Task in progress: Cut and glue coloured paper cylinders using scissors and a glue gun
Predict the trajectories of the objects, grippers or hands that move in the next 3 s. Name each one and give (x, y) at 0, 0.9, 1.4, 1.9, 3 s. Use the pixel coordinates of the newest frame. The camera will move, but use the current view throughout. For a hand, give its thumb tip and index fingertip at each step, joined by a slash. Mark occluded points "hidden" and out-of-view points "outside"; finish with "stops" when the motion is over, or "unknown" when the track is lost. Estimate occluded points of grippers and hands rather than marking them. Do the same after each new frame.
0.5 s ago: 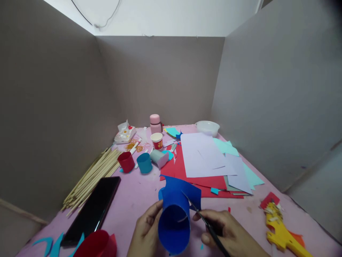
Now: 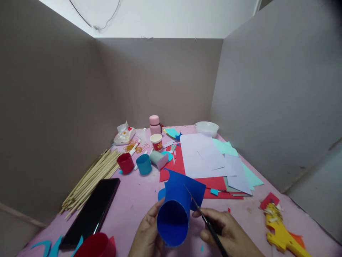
right hand: (198, 236)/(191, 225) (198, 236)/(190, 223) (197, 239)/(188, 220) (197, 242)/(189, 224) (196, 243)/(187, 223)

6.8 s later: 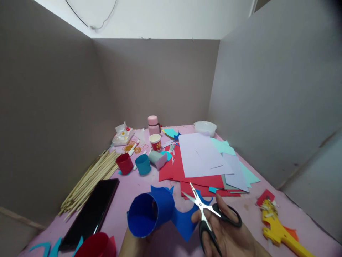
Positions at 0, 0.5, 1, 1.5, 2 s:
dark blue paper cylinder: hidden hidden (170, 205) (183, 222) outside
black-handled scissors: (204, 209) (213, 198) (227, 194) (214, 200) (206, 213)
right hand: (217, 192)/(190, 223) (224, 184)/(200, 203) (235, 185)/(213, 195) (205, 209)/(200, 194) (198, 231)/(194, 212)

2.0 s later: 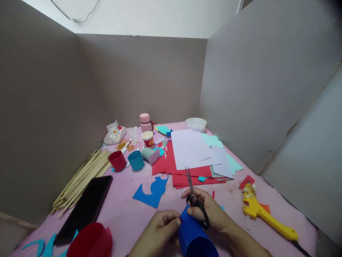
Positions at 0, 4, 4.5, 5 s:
dark blue paper cylinder: (196, 238) hidden (172, 214) (175, 216)
right hand: (186, 213)/(183, 199) (186, 214)/(185, 207) (189, 219)/(183, 206) (189, 221)/(188, 211)

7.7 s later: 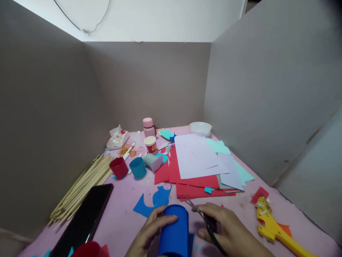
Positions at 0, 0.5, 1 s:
black-handled scissors: (201, 213) (198, 220) (198, 218)
right hand: (199, 236)/(194, 221) (201, 239)/(192, 226) (195, 239)/(195, 230)

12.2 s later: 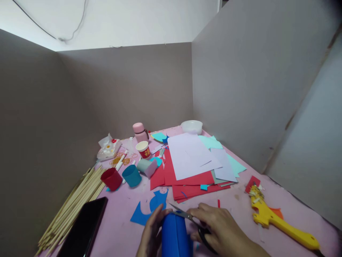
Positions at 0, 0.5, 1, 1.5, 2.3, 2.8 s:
dark blue paper cylinder: (174, 236) (169, 232) (163, 227) (173, 229) (181, 246) (167, 232)
black-handled scissors: (192, 220) (198, 207) (194, 217) (195, 223) (199, 228) (193, 220)
left hand: (149, 255)/(160, 209) (147, 249)/(152, 205) (143, 230)/(161, 198) (158, 227)/(158, 207) (164, 236)/(167, 206) (146, 242)/(155, 204)
right hand: (193, 237)/(187, 222) (192, 223)/(188, 206) (183, 232)/(181, 206) (181, 249)/(181, 211) outside/(182, 217) (191, 242)/(183, 213)

